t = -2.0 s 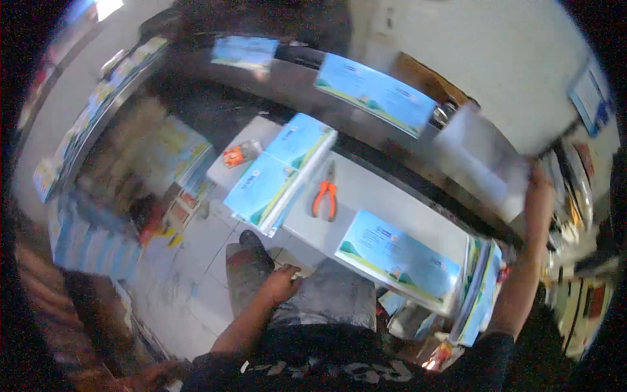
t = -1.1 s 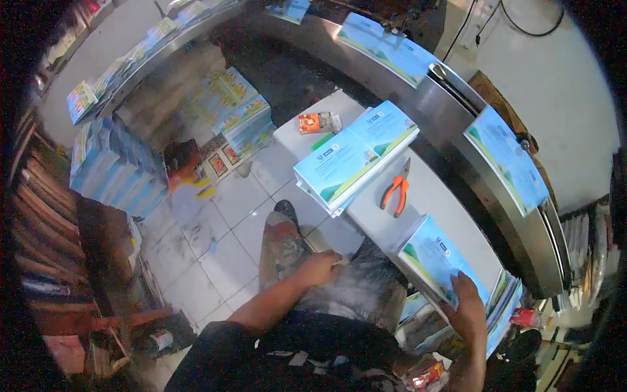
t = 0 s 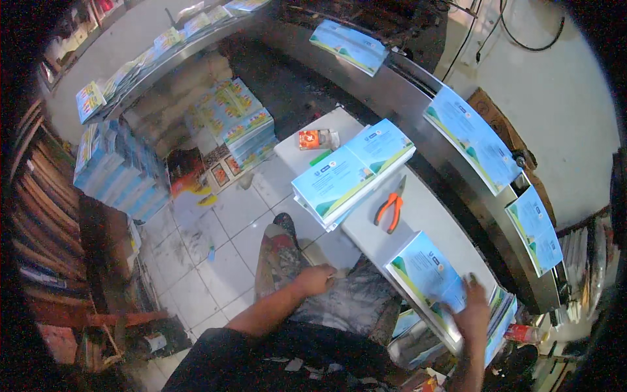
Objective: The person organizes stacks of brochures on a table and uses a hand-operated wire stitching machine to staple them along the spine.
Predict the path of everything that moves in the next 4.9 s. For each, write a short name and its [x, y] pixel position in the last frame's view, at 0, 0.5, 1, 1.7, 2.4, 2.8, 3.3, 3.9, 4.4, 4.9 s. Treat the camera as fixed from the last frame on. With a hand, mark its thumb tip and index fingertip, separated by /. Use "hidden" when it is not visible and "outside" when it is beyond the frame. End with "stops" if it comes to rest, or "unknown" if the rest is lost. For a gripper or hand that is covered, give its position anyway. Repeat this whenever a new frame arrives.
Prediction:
blue folded brochure: [431, 279] [459, 279] [537, 209] [473, 140] [473, 140] [473, 140] [473, 140] [473, 140] [473, 140] hidden
blue folded brochure: hidden hidden [435, 285] [433, 282] [535, 209] [485, 148] stops
blue folded brochure: hidden hidden hidden hidden [432, 283] [432, 283] [432, 283] [543, 210] [351, 48] [351, 48]
blue folded brochure: hidden hidden hidden hidden hidden hidden hidden [433, 283] [433, 283] [556, 193]
right hand: [449, 305]/[468, 278] [504, 286]/[506, 277] [541, 239]/[545, 227] [442, 323]/[452, 295] [541, 240]/[543, 227] [451, 303]/[472, 277] [427, 324]/[445, 292] [549, 239]/[555, 226] [432, 320]/[449, 290] [578, 241]/[583, 221]

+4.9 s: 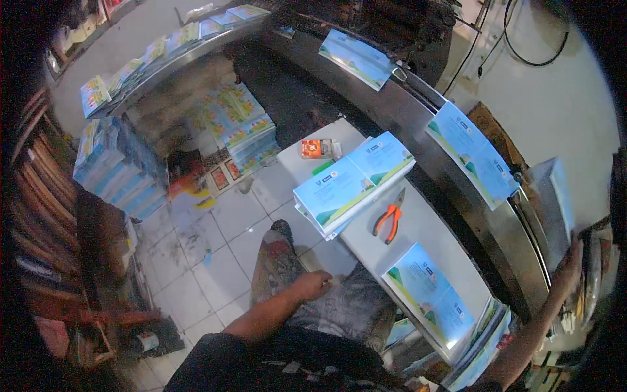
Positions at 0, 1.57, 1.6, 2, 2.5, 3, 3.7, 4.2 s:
blue folded brochure: [551, 206] [472, 154] [472, 154] [472, 154] [472, 154] [472, 154] [472, 154] hidden
blue folded brochure: [430, 295] [563, 196] [553, 197] [522, 227] stops
blue folded brochure: hidden [429, 295] [429, 295] [429, 295] [428, 290] [567, 198] [531, 245] [531, 245]
blue folded brochure: hidden hidden hidden hidden hidden [428, 292] [428, 292] [528, 235]
right hand: [572, 252]/[577, 233] [563, 244]/[567, 227] [559, 243]/[562, 225] [496, 284]/[504, 270] [442, 325]/[446, 306] [566, 238]/[571, 221] [423, 333]/[442, 301] [556, 260]/[558, 248]

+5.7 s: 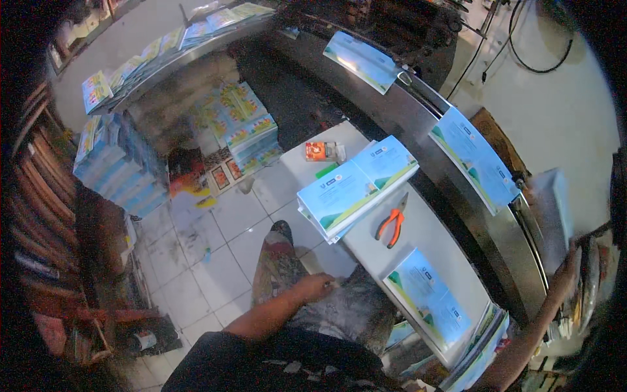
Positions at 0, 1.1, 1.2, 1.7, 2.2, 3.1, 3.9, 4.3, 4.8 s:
blue folded brochure: [552, 216] [420, 104] [420, 104] [420, 104] hidden hidden hidden hidden hidden
blue folded brochure: hidden [425, 294] [428, 301] [561, 208] [446, 141] stops
left hand: [331, 287]/[332, 279] [330, 290]/[332, 280] [331, 290]/[332, 281] [325, 290]/[326, 282] [323, 287]/[323, 281] [268, 267]/[265, 259] [261, 261]/[252, 257] [262, 258]/[248, 260] [260, 273]/[255, 272]
right hand: [562, 258]/[565, 245] [433, 326]/[443, 306] [464, 314]/[466, 307] [550, 247]/[553, 232] [424, 301]/[425, 285] [522, 94]/[505, 110] outside outside outside

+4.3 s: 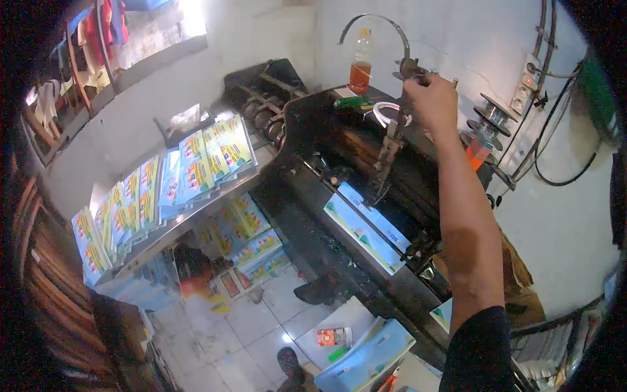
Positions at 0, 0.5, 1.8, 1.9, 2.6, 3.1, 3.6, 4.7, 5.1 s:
left hand: outside outside/[278, 390] [277, 391]/[275, 390] [278, 390]/[273, 389] [267, 387]/[268, 385] [260, 381]/[258, 377] [256, 380]/[252, 376] [269, 380]/[265, 379] [271, 383]/[274, 382]
right hand: [409, 80]/[417, 84] [419, 90]/[420, 91] [413, 108]/[405, 104] [412, 111]/[405, 107] [404, 108]/[395, 105] [402, 113]/[399, 108] [391, 124]/[394, 119] [407, 85]/[413, 91] [409, 84]/[414, 89]

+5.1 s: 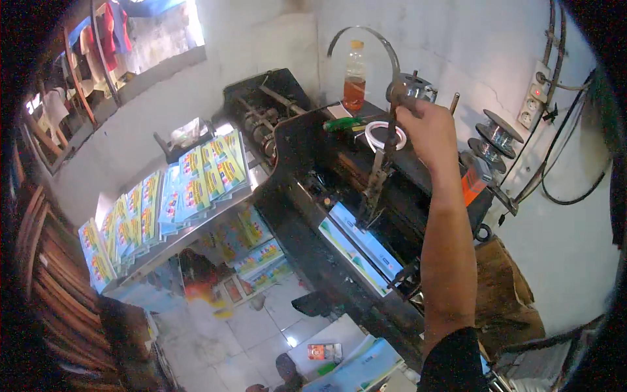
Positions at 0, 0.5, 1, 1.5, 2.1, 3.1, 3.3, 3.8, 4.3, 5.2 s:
curved metal wire guide arm: [397, 93] [397, 94] [395, 93] [403, 93] [401, 93] [411, 102] [408, 102] [397, 94] stops
right hand: [399, 108]/[406, 110] [401, 106]/[409, 110] [402, 107]/[413, 109] [409, 110]/[418, 113] [402, 107]/[409, 107] [416, 117]/[417, 118] [416, 116]/[418, 120] [408, 121]/[408, 121] [418, 130]/[418, 123] [389, 122]/[396, 114]

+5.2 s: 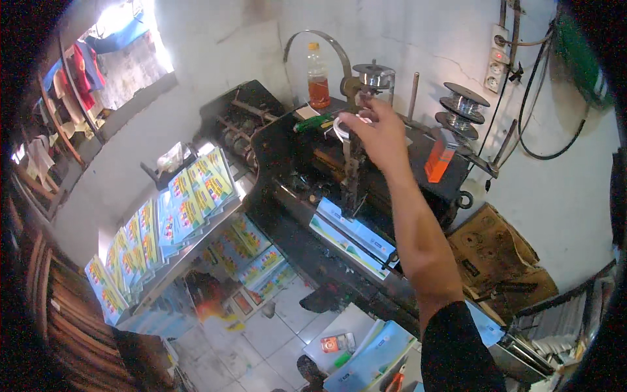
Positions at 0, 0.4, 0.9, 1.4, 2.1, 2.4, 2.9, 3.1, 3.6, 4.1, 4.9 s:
orange-handled pliers: [397, 379] [397, 379] [397, 379] [397, 379] [395, 377] [404, 377] [388, 326] [391, 284] [376, 229] [375, 218] [363, 217]
left hand: [287, 391]/[286, 389] outside/[288, 391] outside [283, 341]/[280, 338] [348, 338]/[350, 324] [331, 328]/[329, 315] [320, 323]/[315, 313] [321, 325]/[316, 317] [320, 324]/[317, 323] stops
right hand: [349, 113]/[356, 105] [345, 108]/[362, 96] [443, 165]/[427, 172] [444, 301]/[447, 301] [394, 382]/[409, 372] [398, 382]/[411, 377] [395, 342]/[395, 339] [404, 305]/[406, 283] [402, 243]/[396, 231] [395, 237]/[395, 221] [383, 229]/[386, 215]

